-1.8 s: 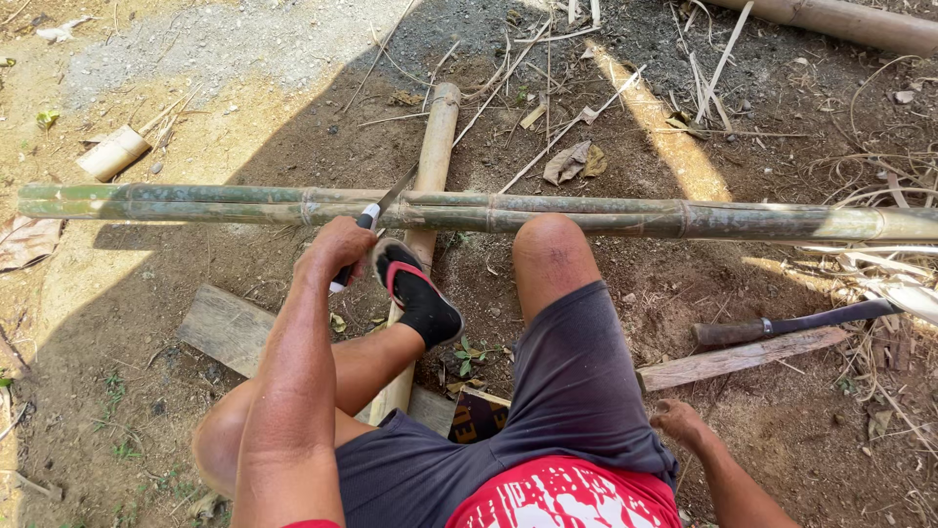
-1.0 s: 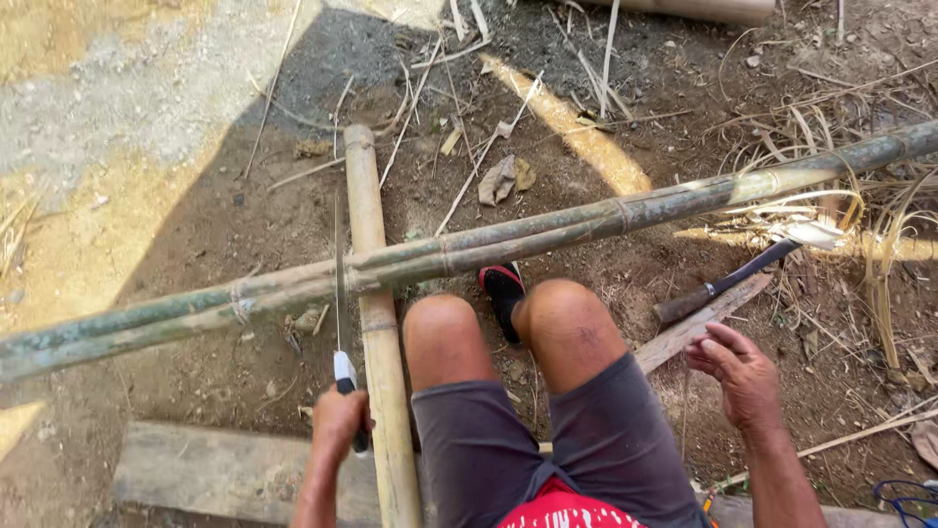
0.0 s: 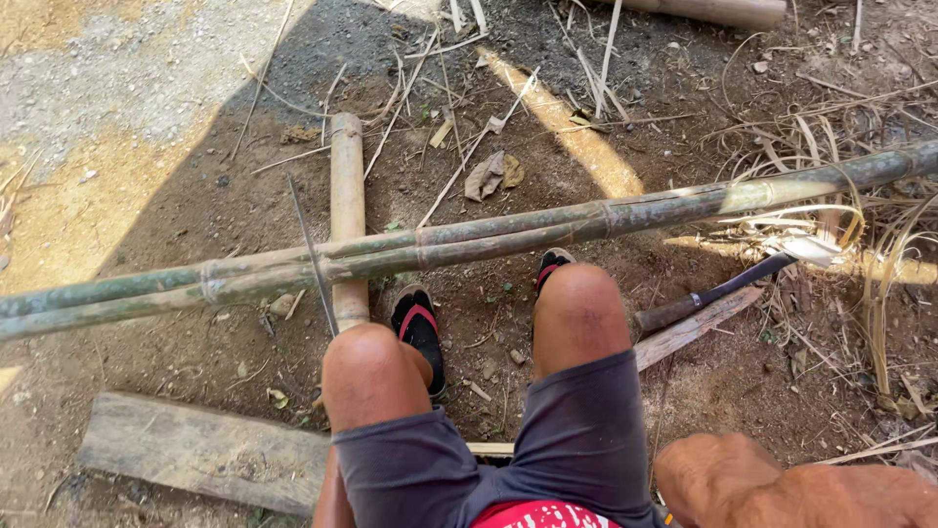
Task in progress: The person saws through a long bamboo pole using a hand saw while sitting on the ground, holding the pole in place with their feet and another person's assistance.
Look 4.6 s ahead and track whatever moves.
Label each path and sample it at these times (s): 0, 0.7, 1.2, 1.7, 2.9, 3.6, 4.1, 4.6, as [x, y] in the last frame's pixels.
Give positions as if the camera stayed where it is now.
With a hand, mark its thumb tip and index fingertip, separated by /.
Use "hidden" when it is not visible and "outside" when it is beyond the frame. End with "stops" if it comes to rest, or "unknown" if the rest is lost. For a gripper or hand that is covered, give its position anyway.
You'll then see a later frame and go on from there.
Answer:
hand saw with black and white handle: [321, 287] [314, 305] [321, 287] [327, 294] [322, 302] [310, 315] [312, 306] [321, 349]
long green bamboo pole: [447, 245] [447, 245] [443, 244] [438, 247] [419, 255] [429, 257] [419, 255] [413, 257]
left hand: [341, 382]/[338, 382] [349, 381]/[348, 376] [357, 375]/[354, 374] [366, 378]/[360, 375] [343, 387]/[338, 374] [320, 390]/[332, 378] [318, 388]/[319, 376] [318, 457]/[317, 446]
right hand: outside [389, 245]/[389, 238] [448, 271]/[430, 212] [451, 258]/[422, 216] [428, 282]/[409, 241] [450, 309]/[445, 280] [440, 277]/[425, 242] [430, 288]/[418, 240]

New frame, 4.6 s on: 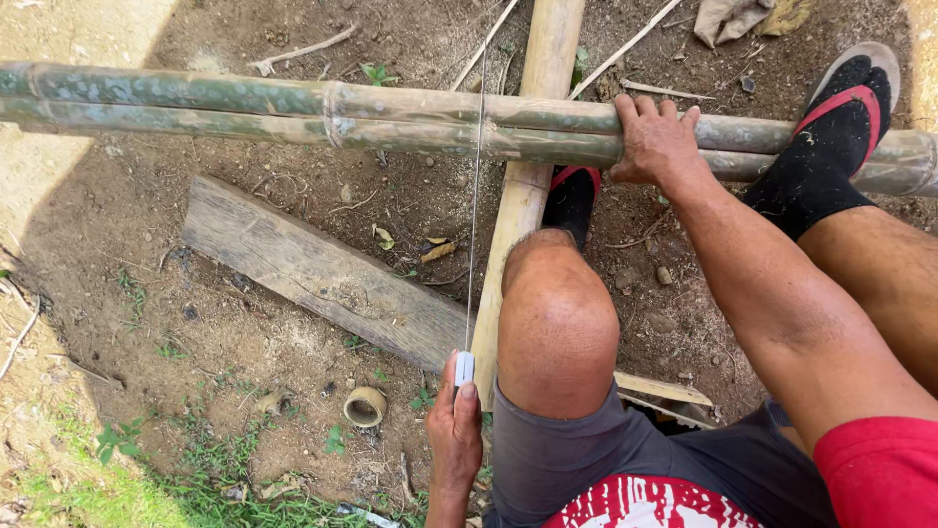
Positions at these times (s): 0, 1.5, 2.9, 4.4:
hand saw with black and white handle: [473, 242] [473, 209] [488, 140] [494, 39]
long green bamboo pole: [613, 135] [612, 134] [618, 129] [633, 138]
left hand: [467, 383]/[454, 354] [464, 348]/[453, 318] [485, 289]/[465, 261] [489, 157]/[482, 146]
right hand: [613, 184]/[619, 104] [608, 185]/[621, 104] [615, 178]/[626, 100] [630, 181]/[645, 101]

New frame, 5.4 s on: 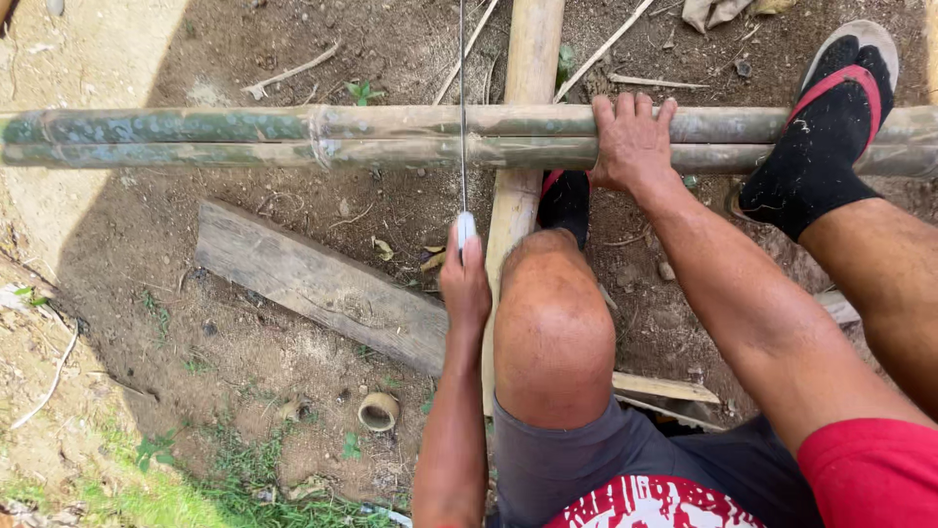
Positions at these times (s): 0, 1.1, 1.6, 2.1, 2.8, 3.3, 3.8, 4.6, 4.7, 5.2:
hand saw with black and white handle: [463, 125] [466, 100] [476, 74] [468, 246] [470, 162] [475, 67] [470, 235] [470, 238] [467, 218] [476, 99]
long green bamboo pole: [589, 138] [593, 133] [599, 128] [592, 131] [592, 138] [597, 128] [594, 132] [593, 126] [593, 119] [598, 131]
left hand: [471, 243]/[459, 223] [474, 202]/[465, 185] [478, 191]/[473, 176] [468, 382]/[457, 360] [470, 298]/[464, 274] [475, 177]/[462, 164] [467, 363]/[455, 339] [464, 361]/[454, 334] [464, 339]/[452, 314] [483, 213]/[466, 191]
right hand: [584, 182]/[600, 107] [596, 171]/[603, 100] [607, 163]/[606, 93] [596, 164]/[601, 94] [594, 176]/[602, 103] [596, 170]/[607, 100] [605, 163]/[604, 98] [598, 162]/[603, 92] [591, 156]/[605, 87] [601, 162]/[606, 94]

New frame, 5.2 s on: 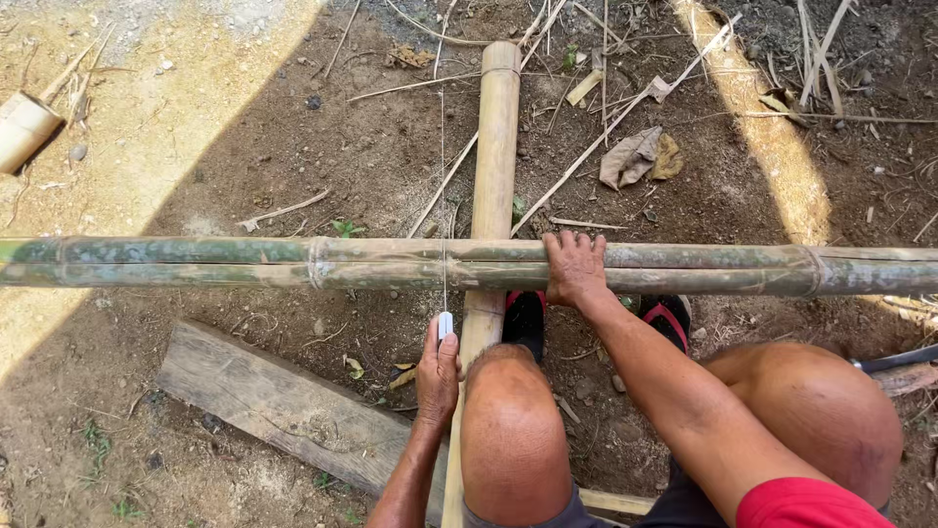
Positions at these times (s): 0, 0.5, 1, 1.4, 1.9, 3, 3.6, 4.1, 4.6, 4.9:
hand saw with black and white handle: [444, 242] [440, 240] [441, 362] [441, 247] [441, 297] [443, 237] [451, 224] [448, 349] [451, 238] [448, 350]
long green bamboo pole: [545, 265] [531, 264] [531, 261] [532, 262] [529, 253] [534, 264] stops
left hand: [452, 336]/[436, 316] [442, 328]/[435, 312] [440, 480]/[431, 454] [445, 337]/[434, 322] [447, 401]/[434, 381] [448, 319]/[441, 306] [451, 318]/[441, 303] [446, 481]/[437, 456] [451, 319]/[441, 300] [450, 465]/[436, 442]

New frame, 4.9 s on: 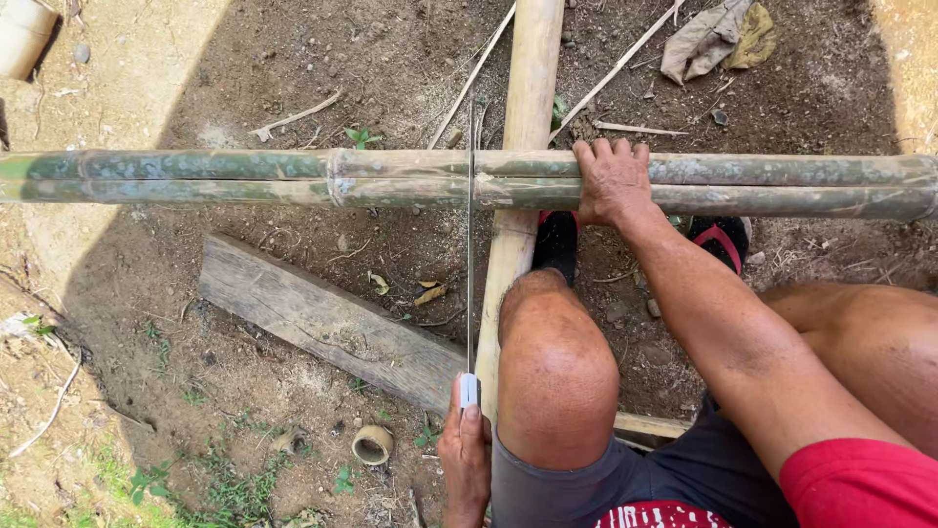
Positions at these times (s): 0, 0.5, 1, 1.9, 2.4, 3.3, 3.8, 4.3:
hand saw with black and white handle: [471, 276] [468, 148] [472, 177] [476, 131] [473, 286] [468, 242] [461, 145] [501, 102]
long green bamboo pole: [576, 180] [575, 174] [580, 168] [579, 177] [580, 174] [575, 175] [583, 166] [625, 162]
left hand: [469, 392]/[457, 366] [466, 263]/[468, 249] [474, 291]/[471, 272] [477, 239]/[467, 222] [468, 405]/[452, 376] [465, 345]/[460, 325] [459, 236]/[469, 247] [465, 225]/[467, 227]
right hand: [573, 225]/[581, 148] [576, 216]/[580, 151] [584, 210]/[584, 147] [587, 214]/[588, 144] [578, 217]/[583, 146] [579, 204]/[581, 140] [554, 216]/[583, 161] [564, 466]/[558, 435]

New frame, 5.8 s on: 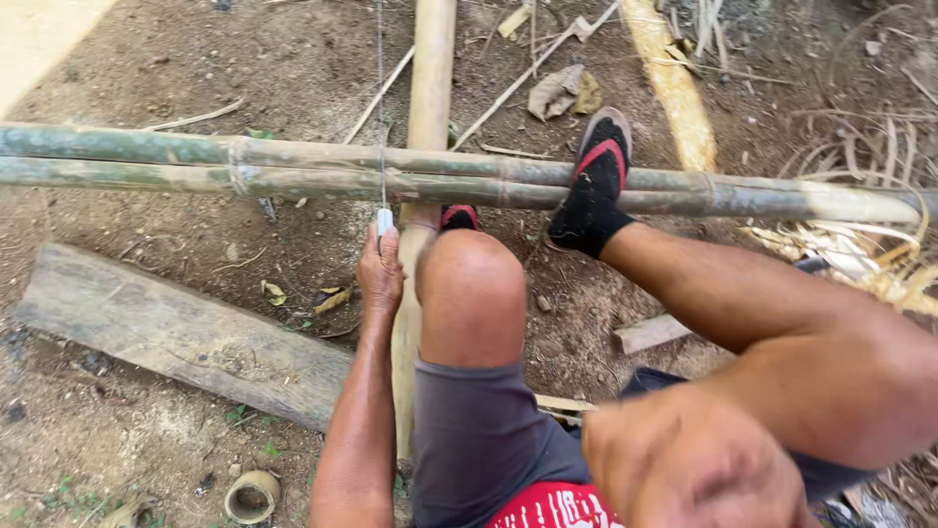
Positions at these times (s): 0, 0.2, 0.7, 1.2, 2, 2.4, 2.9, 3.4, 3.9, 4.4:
hand saw with black and white handle: [383, 147] [381, 136] [387, 127] [383, 267] [387, 196] [390, 145] [388, 126] [385, 269] [392, 135] [384, 128]
long green bamboo pole: [513, 182] [513, 182] [490, 186] [490, 194] [488, 189] [491, 176] [489, 194] stops
left hand: [391, 230]/[381, 219] [387, 227]/[378, 217] [392, 220]/[379, 211] [386, 375]/[373, 358] [389, 294]/[376, 282] [390, 254]/[379, 242] [395, 210]/[378, 199] [387, 379]/[371, 362] [393, 240]/[380, 230] [390, 225]/[373, 214]
right hand: [701, 494]/[676, 495] [502, 181]/[505, 155] [497, 216]/[489, 154] [498, 215]/[488, 157] [499, 209]/[490, 155] [506, 197]/[494, 149] [504, 209]/[494, 154] stops

